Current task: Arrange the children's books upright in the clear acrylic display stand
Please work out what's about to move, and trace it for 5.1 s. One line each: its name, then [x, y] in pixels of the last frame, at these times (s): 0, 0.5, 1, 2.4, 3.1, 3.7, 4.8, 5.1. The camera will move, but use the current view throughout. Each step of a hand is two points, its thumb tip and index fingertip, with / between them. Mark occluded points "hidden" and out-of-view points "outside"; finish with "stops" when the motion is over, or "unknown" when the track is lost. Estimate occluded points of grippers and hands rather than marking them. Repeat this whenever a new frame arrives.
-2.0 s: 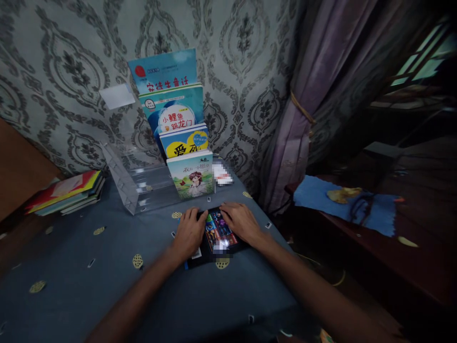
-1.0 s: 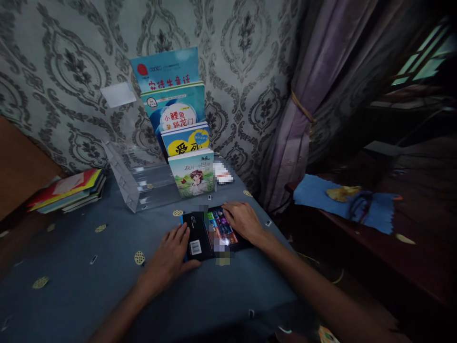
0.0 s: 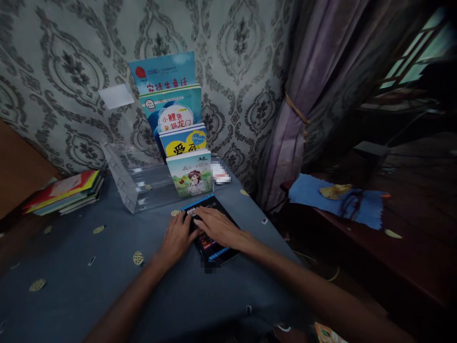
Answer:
book with blue Earth front cover and black back: [211, 229] [213, 227] [212, 227] [210, 228] [210, 229] [210, 230] [206, 223] [206, 221]
left hand: [196, 227]/[193, 214] [196, 228]/[191, 214] [197, 227]/[191, 213] [197, 246]/[196, 229] [198, 271]/[204, 262] [198, 269]/[204, 264] [200, 260]/[202, 249] [199, 254]/[200, 246]
right hand: [195, 220]/[191, 214] [189, 222]/[179, 215] [206, 204]/[202, 199] [208, 205]/[204, 200] [209, 208]/[203, 201] [230, 243]/[217, 229] [236, 254]/[221, 244] [232, 249]/[220, 241]

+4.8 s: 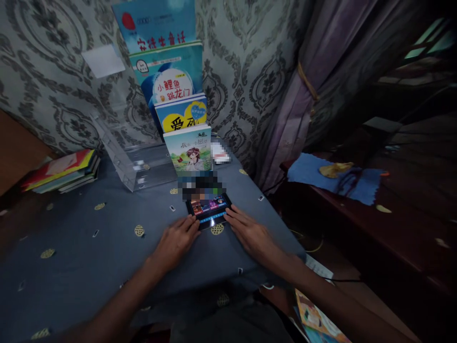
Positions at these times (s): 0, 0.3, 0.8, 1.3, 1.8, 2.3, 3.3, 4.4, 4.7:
book with blue Earth front cover and black back: [205, 199] [205, 198] [207, 196] [207, 196] [207, 197] [208, 196] [193, 210] stops
left hand: [199, 232]/[201, 223] [198, 227]/[199, 220] [198, 226]/[199, 220] [198, 226]/[199, 219] [198, 227]/[199, 221] [199, 225]/[201, 218] [181, 211]/[176, 215] [213, 203]/[206, 203] [212, 202]/[207, 204]
right hand: [232, 227]/[219, 218] [229, 222]/[218, 216] [206, 189]/[201, 182] [208, 184]/[205, 178] [210, 186]/[207, 180] [210, 184]/[208, 176] [210, 194]/[211, 202] [224, 179]/[217, 177] [225, 178]/[218, 176]

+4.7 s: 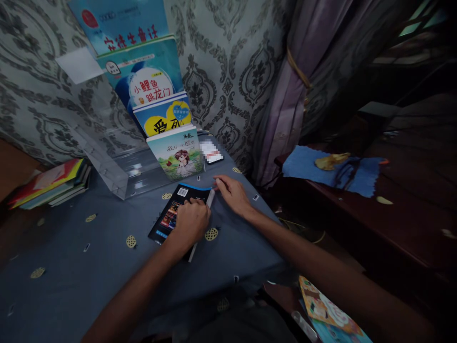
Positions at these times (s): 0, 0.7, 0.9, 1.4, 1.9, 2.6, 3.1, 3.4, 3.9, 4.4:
book with blue Earth front cover and black back: [183, 217] [182, 217] [182, 217] [184, 219] [183, 206] [183, 208] stops
left hand: [203, 206]/[200, 208] [208, 207]/[199, 208] [205, 209]/[198, 207] [182, 257]/[186, 221] [196, 233]/[193, 215] [196, 229]/[193, 216] [194, 227]/[195, 217] [195, 229]/[194, 216] [184, 222]/[186, 215] [173, 217]/[173, 205]
right hand: [216, 180]/[209, 178] [211, 185]/[205, 182] [211, 189]/[208, 189] [203, 194]/[202, 191] [189, 185]/[183, 180] [208, 198]/[199, 194] [210, 196]/[200, 194] [208, 202]/[199, 202] [204, 209]/[202, 215] [183, 198]/[179, 192]

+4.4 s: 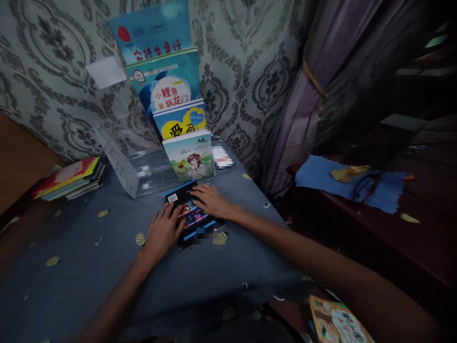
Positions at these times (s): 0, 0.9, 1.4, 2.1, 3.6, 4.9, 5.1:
book with blue Earth front cover and black back: [190, 212] [190, 211] [190, 212] [191, 209] [192, 219] [198, 219] [198, 219]
left hand: [182, 219]/[182, 207] [181, 217]/[178, 205] [176, 209]/[173, 198] [179, 210]/[172, 195] [178, 204]/[179, 199] [212, 200]/[218, 191] [212, 200]/[218, 191]
right hand: [193, 200]/[189, 194] [198, 207]/[197, 194] [199, 209]/[198, 198] [201, 207]/[204, 184] [206, 194]/[209, 195] [220, 180]/[218, 183] [221, 180]/[218, 182]

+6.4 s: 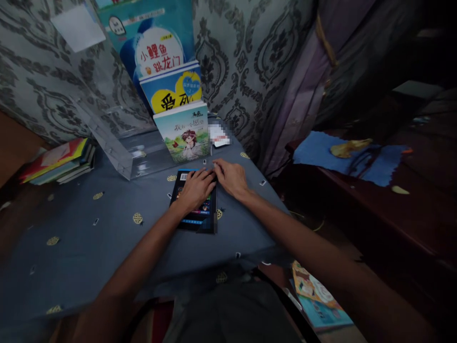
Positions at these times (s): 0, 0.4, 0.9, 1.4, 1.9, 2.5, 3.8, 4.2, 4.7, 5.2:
book with blue Earth front cover and black back: [194, 198] [193, 198] [192, 200] [195, 198] [198, 198] [189, 172] [204, 190] stops
left hand: [214, 183]/[217, 175] [209, 212]/[218, 207] [207, 245]/[215, 237] [185, 201]/[181, 185] [189, 186]/[186, 177] [178, 162]/[174, 147] [182, 206]/[198, 199] [186, 183]/[189, 179] [182, 183]/[183, 174] [182, 183]/[181, 174]
right hand: [215, 165]/[211, 163] [214, 167]/[211, 165] [213, 168]/[209, 167] [208, 176]/[210, 170] [207, 175]/[207, 168] [206, 171]/[205, 167] [226, 191]/[210, 192] [199, 186]/[190, 184] [185, 181]/[177, 179] [199, 174]/[196, 169]

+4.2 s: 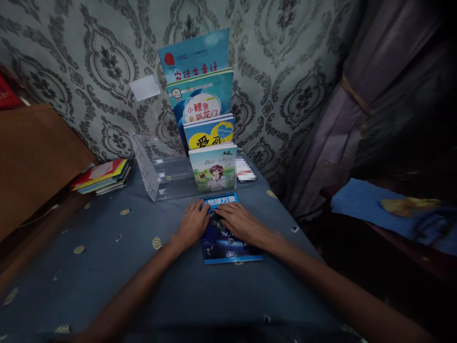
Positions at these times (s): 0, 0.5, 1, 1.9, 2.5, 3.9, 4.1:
left hand: [208, 214]/[211, 210] [204, 213]/[205, 203] [203, 213]/[203, 203] [227, 206]/[236, 197] [228, 206]/[238, 199] [232, 253]/[259, 256] [236, 255]/[259, 256]
right hand: [221, 220]/[212, 215] [207, 211]/[199, 207] [222, 207]/[219, 200] [242, 199]/[233, 189] [243, 201]/[232, 191] stops

